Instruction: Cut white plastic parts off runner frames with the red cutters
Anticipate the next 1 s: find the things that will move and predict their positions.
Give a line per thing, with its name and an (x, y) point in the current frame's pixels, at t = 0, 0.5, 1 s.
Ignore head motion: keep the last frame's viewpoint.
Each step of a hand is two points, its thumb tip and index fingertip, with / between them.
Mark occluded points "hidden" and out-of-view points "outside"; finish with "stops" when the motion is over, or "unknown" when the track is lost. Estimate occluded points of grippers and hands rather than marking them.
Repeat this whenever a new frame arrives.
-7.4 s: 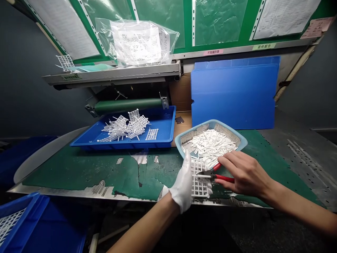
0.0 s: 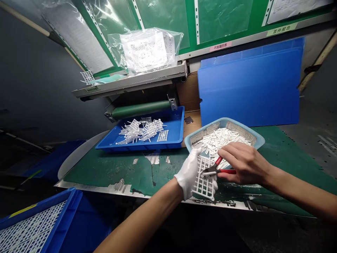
red-handled cutters: (217, 169) (223, 158) (221, 156)
white plastic grid part: (204, 177) (209, 159) hidden
left hand: (200, 150)/(215, 166) (200, 137)/(218, 143) unknown
right hand: (218, 177)/(220, 158) (223, 161)/(229, 154) (217, 164)/(223, 146)

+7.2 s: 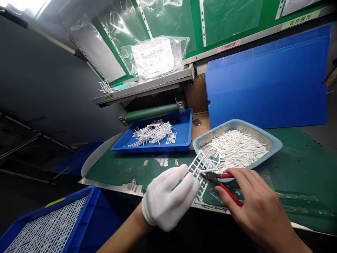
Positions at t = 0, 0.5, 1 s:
red-handled cutters: (221, 182) (216, 191) (222, 186)
white plastic grid part: (200, 173) (194, 185) (203, 203)
left hand: (185, 196)/(197, 185) (194, 194)/(195, 166) (198, 197)/(218, 192)
right hand: (219, 189)/(225, 172) (215, 200)/(220, 183) (222, 198)/(223, 171)

